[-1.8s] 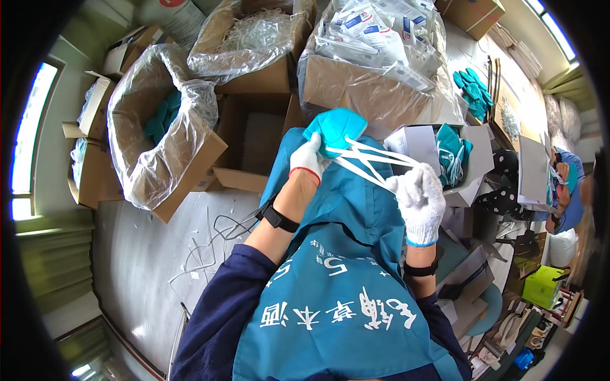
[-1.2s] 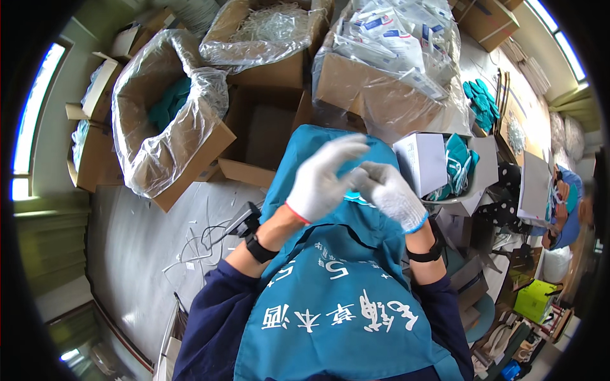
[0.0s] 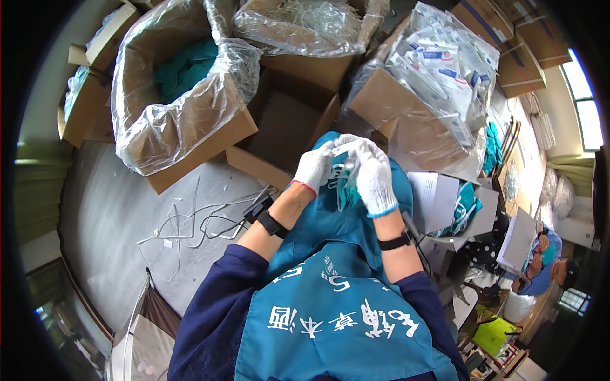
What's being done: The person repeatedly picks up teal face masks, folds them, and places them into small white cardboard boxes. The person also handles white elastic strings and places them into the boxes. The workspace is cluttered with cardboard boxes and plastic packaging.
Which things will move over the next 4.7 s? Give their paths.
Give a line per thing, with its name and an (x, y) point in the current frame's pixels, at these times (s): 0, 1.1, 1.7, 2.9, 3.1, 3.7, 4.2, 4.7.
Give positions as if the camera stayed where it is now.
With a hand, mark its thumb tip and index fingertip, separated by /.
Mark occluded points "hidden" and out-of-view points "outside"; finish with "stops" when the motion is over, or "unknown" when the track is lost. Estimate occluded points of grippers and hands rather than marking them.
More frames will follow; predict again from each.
teal face mask: (345, 187) (331, 152) (317, 162) (307, 166) (309, 162) (308, 163) (308, 162) (314, 161)
white elastic straps: (338, 164) (295, 147) (305, 156) (303, 127) (302, 128) (302, 129) (305, 132) (307, 131)
left hand: (329, 146)/(336, 156) (277, 135)/(279, 140) (283, 138)/(285, 141) (294, 111)/(303, 125) (294, 113)/(303, 123) (294, 111)/(295, 124) stops
right hand: (360, 143)/(346, 144) (311, 126)/(308, 135) (328, 137)/(326, 145) (329, 108)/(319, 118) (337, 107)/(327, 119) (331, 108)/(323, 115) (329, 108)/(321, 115) (336, 107)/(330, 116)

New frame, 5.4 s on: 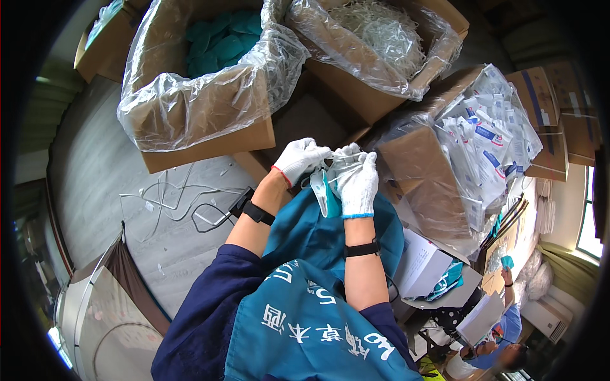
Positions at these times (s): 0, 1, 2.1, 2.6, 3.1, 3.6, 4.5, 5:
teal face mask: (324, 193) (333, 192) (343, 218) (328, 236) (327, 231) (330, 228) (320, 225) (320, 225)
white elastic straps: (339, 165) (315, 175) (345, 193) (323, 206) (323, 206) (323, 202) (327, 201) (317, 192)
left hand: (327, 148)/(312, 154) (295, 140)/(296, 144) (327, 171)/(325, 185) (321, 165)/(323, 184) (332, 169)/(322, 182) (324, 162)/(322, 175) (316, 170)/(314, 172) (292, 149)/(292, 171)
right hand: (375, 154)/(363, 155) (361, 203)/(351, 216) (381, 207)/(368, 208) (340, 204)/(347, 193) (336, 180)/(340, 174) (331, 173)/(333, 165) (347, 194)/(344, 192) (358, 197)/(385, 177)

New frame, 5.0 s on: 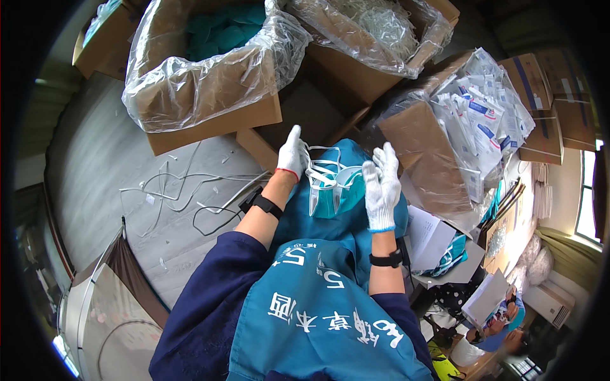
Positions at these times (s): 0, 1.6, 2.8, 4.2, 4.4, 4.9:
teal face mask: (326, 198) (353, 244) (363, 226) (331, 322) (328, 310) (370, 291)
teal face mask: (351, 188) (382, 244) (382, 223) (371, 310) (383, 301) (409, 269)
white elastic straps: (322, 167) (426, 232) (389, 210) (396, 300) (405, 286) (438, 250)
left hand: (297, 125)/(297, 146) (397, 221)/(382, 222) (386, 176)/(380, 194) (352, 294)/(339, 301) (365, 283)/(351, 290) (415, 256)/(403, 261)
right hand: (364, 163)/(387, 147) (468, 242)/(463, 249) (388, 234)/(391, 228) (438, 295)/(433, 309) (443, 283)/(436, 296) (462, 258)/(448, 262)

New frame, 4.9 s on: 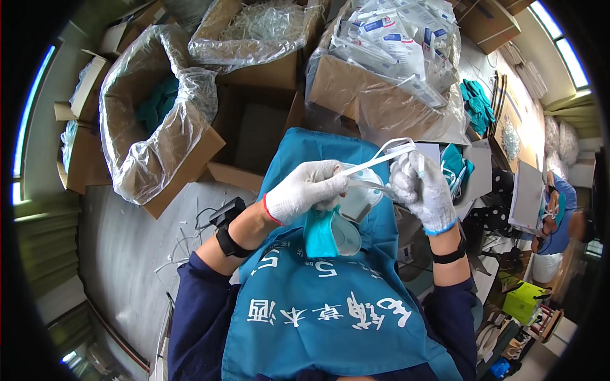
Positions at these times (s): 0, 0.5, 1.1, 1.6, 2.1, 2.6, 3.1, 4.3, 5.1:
teal face mask: (330, 234) (320, 246) (317, 244) (321, 221) (324, 204) (321, 199) (315, 192) (328, 184) (305, 179)
teal face mask: (360, 195) (360, 222) (357, 223) (347, 168) (327, 220) (332, 212) (330, 213) (319, 226) (344, 196)
white elastic straps: (379, 160) (361, 157) (367, 177) (346, 193) (353, 189) (352, 179) (342, 184) (323, 201) (364, 209)
left hand: (346, 177)/(348, 190) (337, 165)/(342, 182) (344, 226)/(353, 219) (327, 197)/(340, 192) (307, 207)/(329, 194) (314, 201)/(323, 177) (306, 211)/(315, 186) (334, 169)/(331, 182) (310, 180)/(308, 183)
right hand: (420, 154)/(409, 168) (367, 175)/(377, 168) (397, 154)/(370, 163) (343, 209)/(342, 209) (350, 199)/(339, 195) (361, 184)/(352, 181) (357, 187)/(347, 184) (321, 198)/(321, 213) (381, 180)/(376, 189)

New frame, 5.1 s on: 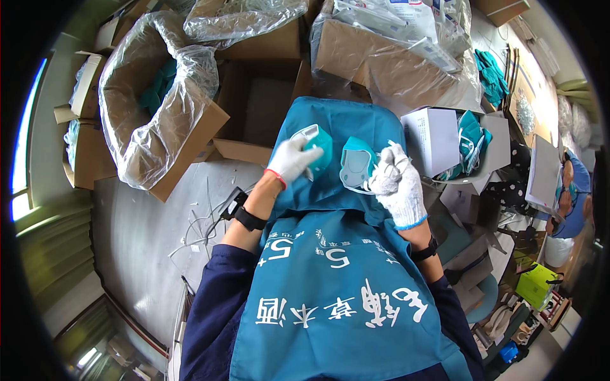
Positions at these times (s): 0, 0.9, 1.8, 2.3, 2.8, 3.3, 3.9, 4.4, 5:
teal face mask: (315, 148) (362, 187) (357, 178) (341, 186) (359, 182) (353, 187) (353, 190) (320, 183) (300, 149)
teal face mask: (357, 164) (350, 153) (353, 149) (351, 158) (355, 150) (359, 160) (352, 160) (348, 169) (347, 171)
white elastic straps: (379, 177) (392, 154) (393, 156) (364, 178) (384, 173) (379, 171) (385, 171) (450, 146) (365, 161)
left hand: (321, 148)/(318, 151) (351, 178)/(351, 174) (339, 169)/(355, 161) (323, 170)/(341, 168) (352, 171)/(356, 172) (333, 176)/(344, 174) (334, 185)/(349, 182) (304, 190)/(313, 178) (296, 138)/(304, 131)
right hand: (397, 146)/(392, 156) (396, 139)/(391, 150) (442, 141)/(404, 133) (359, 178)/(357, 192) (396, 146)/(404, 168) (378, 176)/(369, 157) (392, 152)/(388, 160) (489, 112)/(488, 126) (361, 165)/(357, 167)

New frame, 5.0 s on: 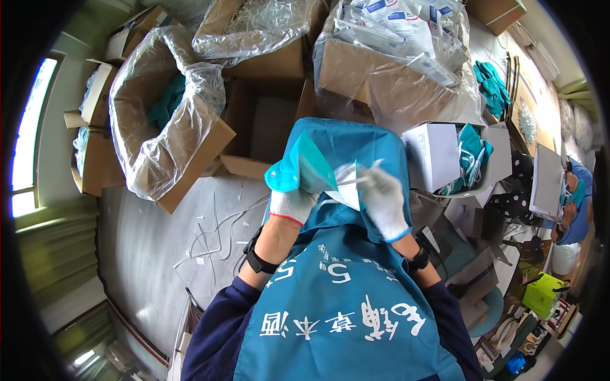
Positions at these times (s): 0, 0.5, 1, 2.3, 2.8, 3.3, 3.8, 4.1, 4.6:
teal face mask: (301, 168) (274, 171) (202, 139) (119, 126) hidden hidden hidden hidden hidden
teal face mask: (347, 186) (347, 186) (347, 186) (143, 101) hidden hidden hidden hidden hidden
white elastic straps: (364, 178) (355, 231) (388, 223) (381, 209) (374, 183) (347, 177) (324, 169) (311, 179) (324, 182)
left hand: (297, 157)/(305, 150) (271, 157)/(282, 158) (216, 140)/(226, 135) (153, 120)/(142, 115) (334, 178)/(331, 157) (345, 171)/(346, 172) (314, 145)/(321, 155) (312, 142)/(317, 144) (329, 180)/(321, 181)
right hand: (360, 182)/(357, 184) (362, 220)/(359, 247) (390, 226)/(381, 246) (375, 207)/(367, 212) (384, 175)/(373, 171) (380, 169)/(348, 163) (379, 175)/(383, 159) (314, 195)/(315, 193) (369, 182)/(360, 175)

